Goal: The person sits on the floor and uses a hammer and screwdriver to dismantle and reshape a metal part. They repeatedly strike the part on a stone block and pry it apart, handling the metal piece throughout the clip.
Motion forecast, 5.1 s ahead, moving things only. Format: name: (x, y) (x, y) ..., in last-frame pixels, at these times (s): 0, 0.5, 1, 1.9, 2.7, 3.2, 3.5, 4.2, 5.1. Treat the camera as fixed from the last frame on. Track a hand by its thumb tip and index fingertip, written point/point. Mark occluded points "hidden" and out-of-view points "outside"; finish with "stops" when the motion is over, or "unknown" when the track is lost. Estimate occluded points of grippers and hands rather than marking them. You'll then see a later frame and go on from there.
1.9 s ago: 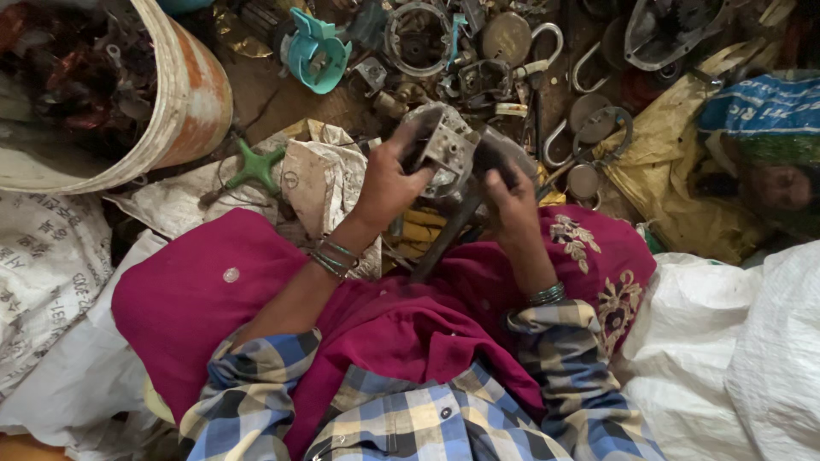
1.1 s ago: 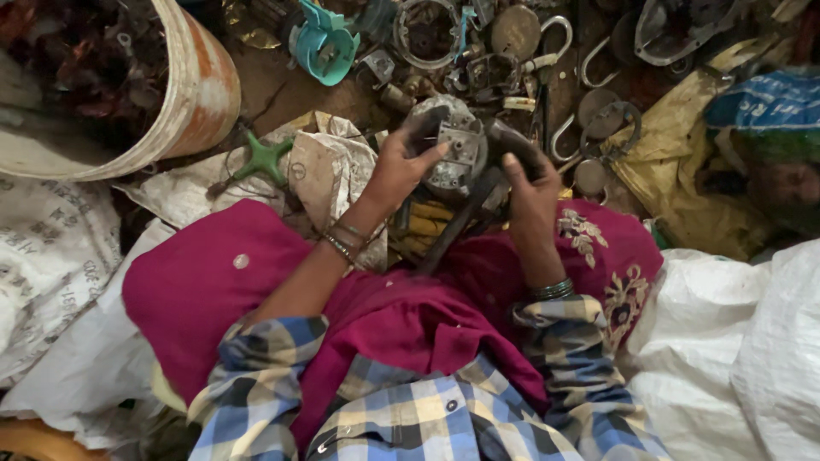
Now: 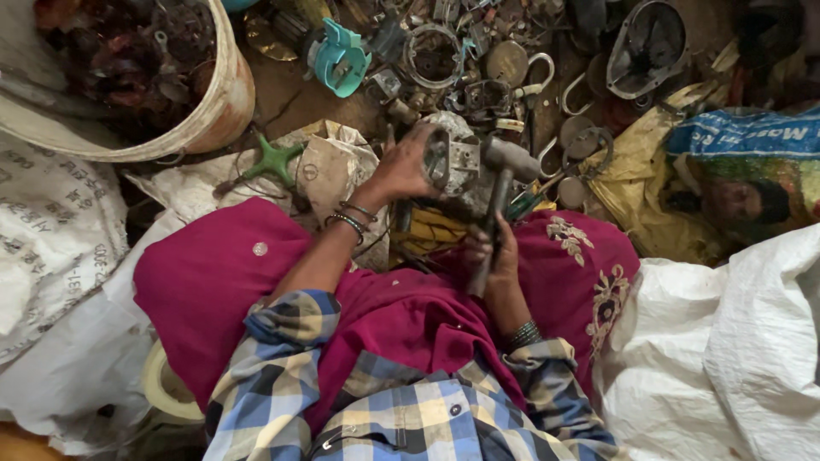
steel hammer: (497, 205) (526, 206) (534, 178) (488, 184) (510, 171) (723, 256) (511, 164) (614, 149) (591, 146)
left hand: (443, 200)/(433, 123) (451, 191)/(429, 113) (454, 193)/(428, 122) (454, 188)/(432, 122) (454, 181)/(433, 107) (453, 190)/(434, 114) (459, 185)/(435, 110) (452, 189)/(437, 121) (449, 186)/(434, 120)
right hand: (502, 214)/(486, 221) (501, 246)/(512, 237) (501, 224)/(514, 221) (480, 234)/(499, 210) (497, 225)/(505, 197) (624, 232)/(637, 221) (507, 217)/(521, 188) (524, 218)/(543, 188) (510, 203)/(527, 176)

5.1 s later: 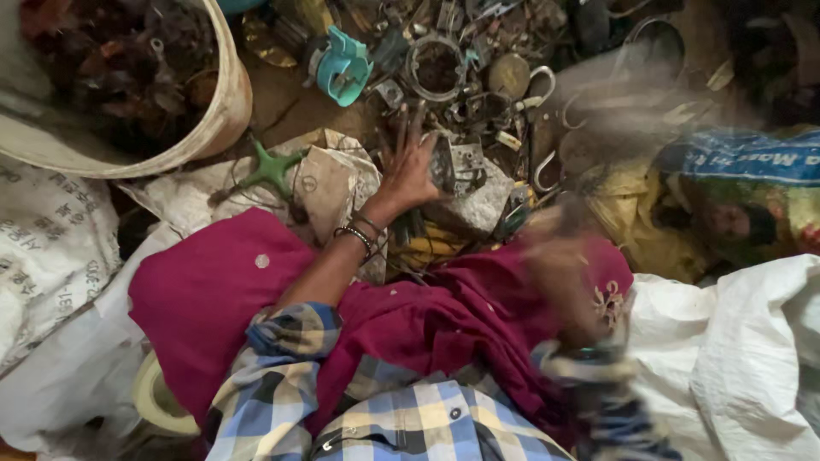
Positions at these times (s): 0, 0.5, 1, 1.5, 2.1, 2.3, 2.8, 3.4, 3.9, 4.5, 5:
steel hammer: (592, 166) (555, 213) (476, 303) (498, 297) stops
cast metal motor housing: (457, 166) (425, 139) (417, 124) (456, 160) (468, 142) (458, 136) (466, 141) (475, 141) (510, 172) hidden hidden
broken curved metal fragment: hidden hidden hidden hidden (597, 159) (587, 163) (593, 154) (607, 168) (536, 226) hidden hidden
small square metal plate: hidden hidden hidden hidden hidden hidden hidden hidden hidden (496, 175) (464, 174)
left hand: (450, 201)/(435, 134) (447, 177)/(427, 105) (410, 134)/(408, 104) (439, 192)/(445, 159) (448, 135)/(468, 126) (434, 128)/(458, 125) (445, 174)/(457, 155) (453, 147)/(477, 146) (475, 175)/(504, 176) (491, 168)/(497, 155) (453, 145)/(456, 137)
right hand: (510, 219)/(527, 193) (527, 268)/(538, 262) (492, 312)/(486, 309) (604, 191)/(602, 180) (576, 188)/(584, 179) (590, 171)/(593, 159) (613, 159)/(610, 149) (589, 175)/(577, 174) (575, 213)/(575, 201) (799, 333)/outside (780, 318)/(795, 311)

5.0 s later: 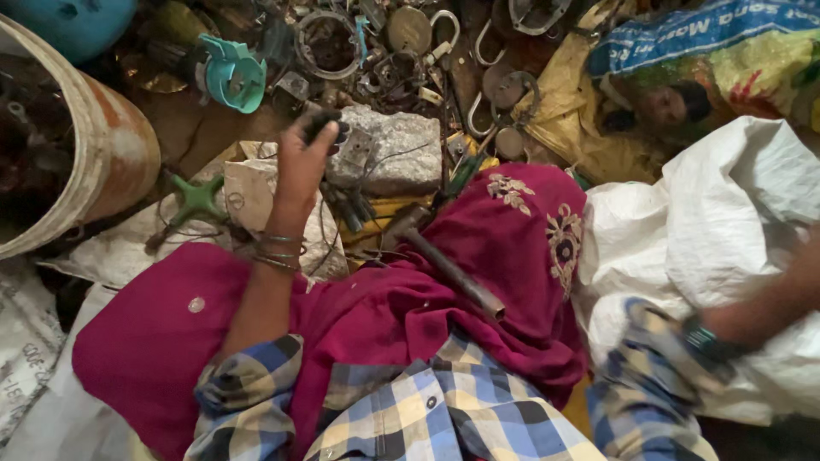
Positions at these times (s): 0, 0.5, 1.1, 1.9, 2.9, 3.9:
small square metal plate: (355, 151) (347, 146) (351, 142) (353, 135) (236, 140) (236, 140)
grey metal ring with lugs: (515, 97) (515, 97) (531, 101) (471, 136) (403, 151) (386, 136)
left hand: (334, 125)/(336, 115) (365, 171)/(359, 127) (359, 166)/(364, 133) (325, 131)/(344, 123) (376, 130)/(395, 116) (380, 163)/(376, 111)
right hand: (696, 198)/(708, 187) (514, 75)/(511, 58) (563, 102)/(569, 95) (505, 136)/(506, 127) (450, 149)/(450, 145) (396, 174)/(404, 179)

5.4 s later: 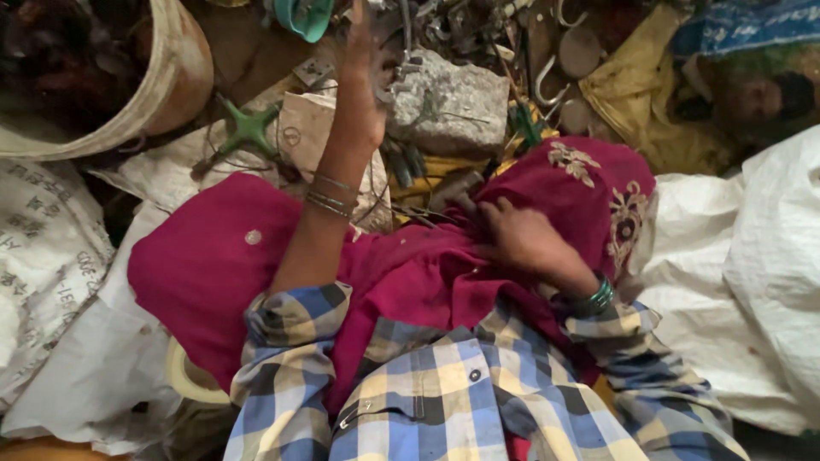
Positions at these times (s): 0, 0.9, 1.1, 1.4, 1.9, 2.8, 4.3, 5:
steel hammer: (477, 218) (605, 87) (592, 65) (602, 54) (604, 31) stops
grey metal ring with lugs: (392, 58) (415, 58) (409, 65) (415, 64) (411, 67) (409, 72) (421, 84) (428, 90)
metal pliers: hidden (425, 216) (425, 216) (425, 216) (432, 215) (515, 82) (447, 155) (450, 159)
left hand: (359, 42)/(356, 1) (387, 49)/(393, 16) (376, 47)/(395, 34) (382, 53)/(390, 27) (383, 47)/(392, 19) (372, 51)/(398, 39) (432, 75)/(445, 53) (427, 92)/(437, 73)
right hand: (478, 247)/(482, 212) (613, 104)/(613, 84) (598, 99)/(600, 63) (604, 99)/(604, 90) (434, 224)/(444, 219) (517, 125)/(512, 107) (458, 199)/(457, 164) (459, 205)/(445, 185)

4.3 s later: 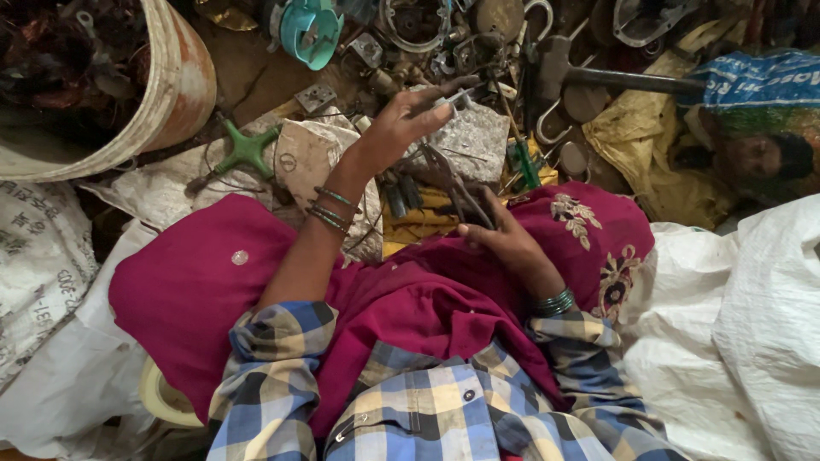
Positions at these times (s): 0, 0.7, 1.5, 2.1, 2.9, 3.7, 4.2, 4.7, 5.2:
grey metal ring with lugs: (436, 119) (442, 123) (438, 115) (423, 97) (452, 122) (406, 107) (419, 103) (454, 128) (454, 156)
metal pliers: (459, 192) (461, 194) (460, 190) (463, 170) (467, 191) (459, 183) (464, 180) (496, 162) (477, 174)
left hand: (447, 112)/(461, 90) (442, 126)/(452, 106) (434, 114)/(441, 95) (403, 83)/(414, 76) (469, 153)/(461, 73) (373, 55)/(377, 63) (429, 83)/(413, 40) (464, 117)/(455, 79) (453, 113)/(471, 117)
right hand: (465, 230)/(466, 194) (465, 234)/(453, 213) (461, 224)/(470, 207) (467, 197)/(476, 175) (445, 209)/(447, 171) (454, 208)/(462, 181) (458, 220)/(464, 191) (476, 205)/(481, 177) (460, 196)/(453, 183)

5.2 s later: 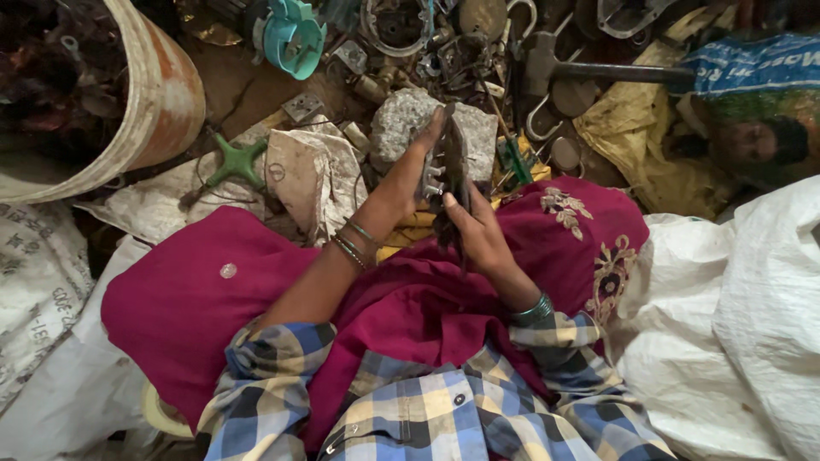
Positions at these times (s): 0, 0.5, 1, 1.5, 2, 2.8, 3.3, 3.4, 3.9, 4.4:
grey metal ring with lugs: (439, 160) (420, 121) (436, 130) (444, 144) (453, 143) (451, 136) (451, 146) (450, 149) (448, 116) (443, 101)
metal pliers: (456, 177) (448, 222) (450, 228) (451, 228) (446, 227) (463, 231) (456, 232) (456, 231) (457, 199) (460, 178)
left hand: (434, 117)/(455, 120) (400, 96)/(422, 82) (428, 144)/(458, 87) (436, 172)/(469, 113) (455, 162)/(484, 112) (426, 129)/(465, 96) (437, 162)/(483, 105) (433, 171)/(485, 108) (447, 130)/(460, 80) (441, 109)/(464, 49)
right hand: (447, 199)/(440, 186) (456, 250)/(440, 237) (457, 254)/(434, 244) (466, 260)/(450, 257) (458, 266)/(449, 259) (466, 264)/(445, 231) (465, 267)/(448, 254) (468, 268)/(449, 247) (464, 239)/(465, 235) (472, 225)/(464, 215)

